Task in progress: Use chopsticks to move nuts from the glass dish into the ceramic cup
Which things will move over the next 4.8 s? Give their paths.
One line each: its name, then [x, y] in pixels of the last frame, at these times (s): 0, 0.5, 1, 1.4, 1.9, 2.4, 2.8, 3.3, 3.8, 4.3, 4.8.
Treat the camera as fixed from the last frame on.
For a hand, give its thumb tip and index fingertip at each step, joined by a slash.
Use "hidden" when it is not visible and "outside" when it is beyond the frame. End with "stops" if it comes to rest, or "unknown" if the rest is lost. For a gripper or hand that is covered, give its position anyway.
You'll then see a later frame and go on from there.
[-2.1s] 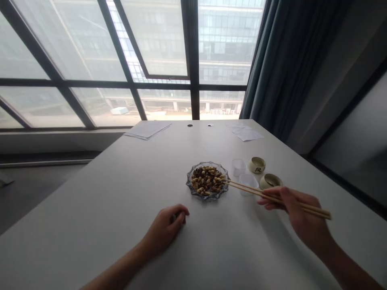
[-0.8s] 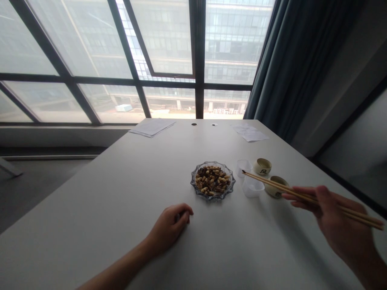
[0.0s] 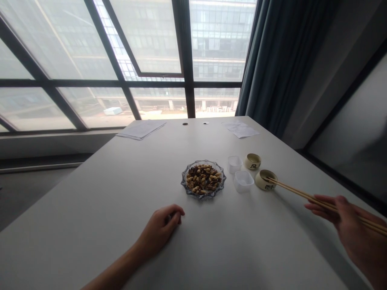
pair of wooden chopsticks: [327, 205] [327, 206] [299, 192] [238, 173] [239, 173] [236, 174] [230, 174] [300, 170] [319, 187] [334, 201] [334, 202]
small dark nut: hidden hidden hidden hidden hidden hidden [209, 189] [243, 160] [258, 171] [270, 180] hidden
right hand: [332, 195]/[320, 197] [329, 197]/[319, 199] [291, 180]/[281, 181] [226, 162]/[231, 173] [228, 162]/[231, 174] [222, 167]/[227, 175] [217, 167]/[222, 178] [303, 155]/[294, 159] unknown

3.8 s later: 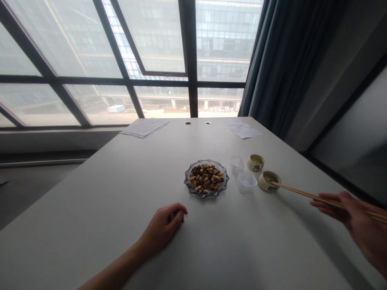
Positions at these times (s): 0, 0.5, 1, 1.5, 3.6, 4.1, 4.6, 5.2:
pair of wooden chopsticks: [324, 189] [339, 205] [339, 206] [297, 201] hidden [329, 204] [326, 200] [238, 189]
small dark nut: [261, 172] [273, 181] hidden hidden hidden hidden hidden hidden

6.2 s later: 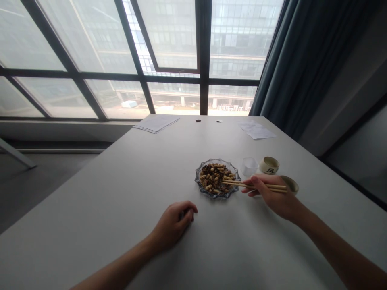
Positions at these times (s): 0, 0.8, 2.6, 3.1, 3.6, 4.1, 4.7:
pair of wooden chopsticks: [255, 186] [257, 186] [361, 211] [372, 223] [380, 227] [374, 223] [361, 222]
small dark nut: hidden hidden [289, 175] [290, 184] hidden hidden hidden
right hand: [250, 178]/[242, 183] [252, 179]/[246, 185] outside/[364, 210] [382, 213]/[357, 212] outside/[365, 215] outside/[363, 215] outside/[353, 216]

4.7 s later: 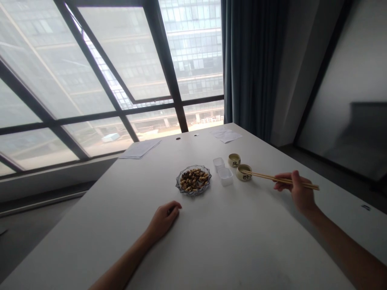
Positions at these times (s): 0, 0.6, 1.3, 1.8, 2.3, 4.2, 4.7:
pair of wooden chopsticks: [279, 180] [270, 187] [206, 168] [202, 171] [202, 173] [239, 161] [235, 166]
right hand: [294, 170]/[277, 178] [284, 179]/[267, 186] [202, 161]/[202, 170] [199, 167]/[199, 175] [199, 173]/[200, 179] [235, 155]/[233, 158] unknown

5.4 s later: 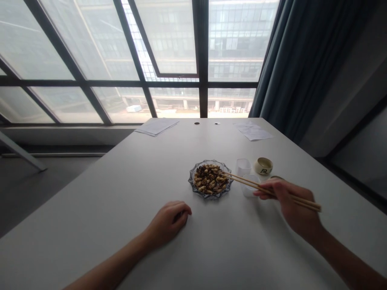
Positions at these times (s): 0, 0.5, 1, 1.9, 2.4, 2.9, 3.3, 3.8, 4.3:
pair of wooden chopsticks: [271, 191] [233, 184] [225, 178] [284, 183] [299, 192] [315, 202] [221, 181] [223, 181] [230, 184]
right hand: [272, 183]/[263, 186] [232, 179]/[227, 183] [219, 170]/[220, 182] [289, 172]/[280, 174] unknown

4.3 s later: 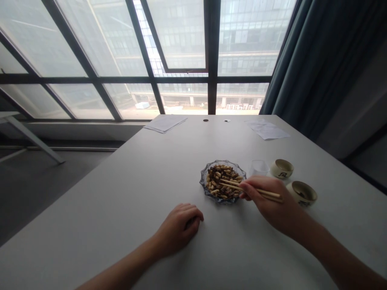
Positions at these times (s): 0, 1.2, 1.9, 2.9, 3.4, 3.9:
pair of wooden chopsticks: [250, 190] [250, 188] [250, 186] [318, 184] outside outside
small dark nut: hidden hidden hidden [244, 166] [303, 193] hidden
right hand: [241, 185]/[243, 199] [242, 183]/[242, 197] [243, 181]/[240, 191] [316, 173]/[298, 173] outside outside

